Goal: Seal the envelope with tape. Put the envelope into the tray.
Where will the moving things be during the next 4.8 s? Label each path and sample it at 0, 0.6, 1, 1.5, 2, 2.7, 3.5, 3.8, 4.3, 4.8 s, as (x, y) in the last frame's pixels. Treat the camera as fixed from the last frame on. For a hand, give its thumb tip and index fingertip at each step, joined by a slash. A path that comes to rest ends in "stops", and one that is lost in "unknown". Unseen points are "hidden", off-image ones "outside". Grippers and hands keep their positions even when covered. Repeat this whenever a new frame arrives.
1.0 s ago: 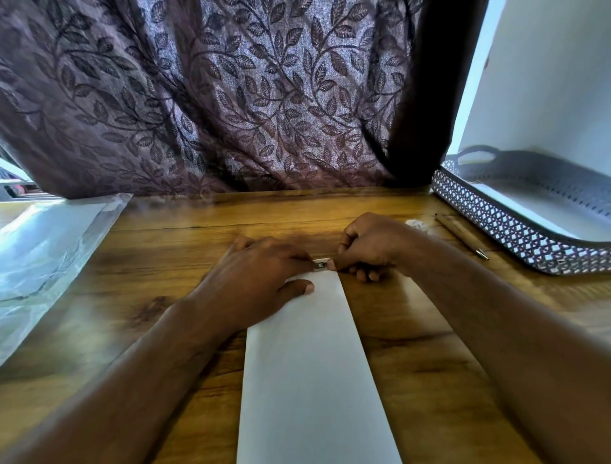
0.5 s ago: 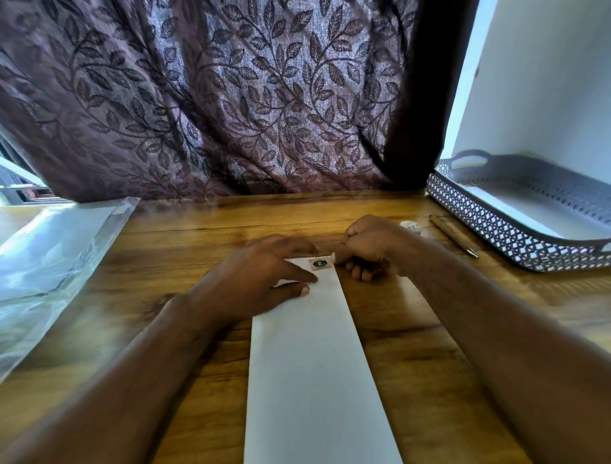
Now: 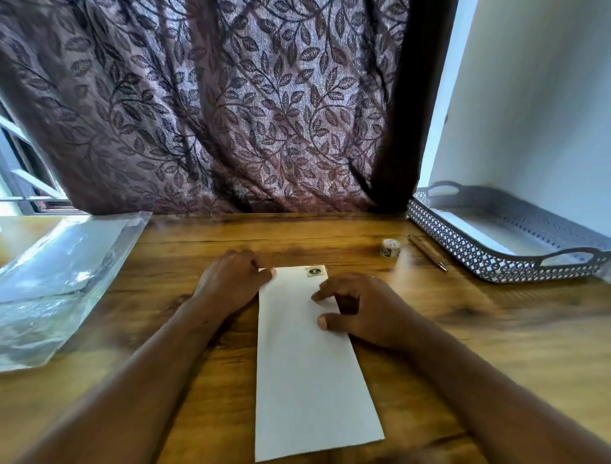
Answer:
white envelope with a stamp: (306, 344) (305, 323) (299, 283) (347, 245) (518, 210) (477, 229) stops
small tape roll: (390, 249) (390, 249) (390, 249) (390, 249) (390, 249) (390, 249) (390, 249) (390, 249) (389, 244) (413, 258)
brown pen with a metal tip: (428, 253) (428, 253) (428, 253) (428, 253) (428, 253) (428, 253) (428, 253) (429, 249) (432, 242) (453, 274)
left hand: (273, 267)/(262, 268) (274, 265)/(278, 262) (258, 241)/(263, 241) (333, 242)/(342, 244) (473, 275)/(469, 261) (465, 272)/(466, 258) (412, 260)/(396, 240) (410, 248)/(383, 230) (399, 243)/(378, 236) (427, 263)/(417, 249)
right hand: (317, 320)/(313, 297) (319, 303)/(323, 268) (345, 298)/(349, 292) (415, 280)/(413, 281) (587, 237)/(581, 237) (532, 236)/(531, 245) (436, 267)/(434, 258) (423, 257)/(422, 243) (431, 260)/(424, 258) (458, 282)/(449, 271)

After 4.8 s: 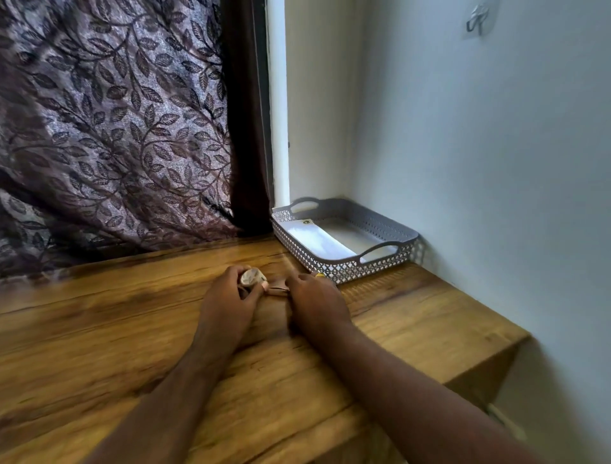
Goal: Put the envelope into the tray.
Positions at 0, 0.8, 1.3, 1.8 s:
small tape roll: (252, 279) (295, 292) (308, 298) (325, 303)
brown pen with a metal tip: (288, 287) (385, 275) stops
left hand: (264, 282)/(255, 270) (303, 311)/(300, 278) (314, 316)/(313, 284) (330, 323)/(330, 286)
right hand: (295, 293)/(289, 285) (389, 276)/(379, 273) (381, 274)/(383, 266) (327, 322)/(322, 288)

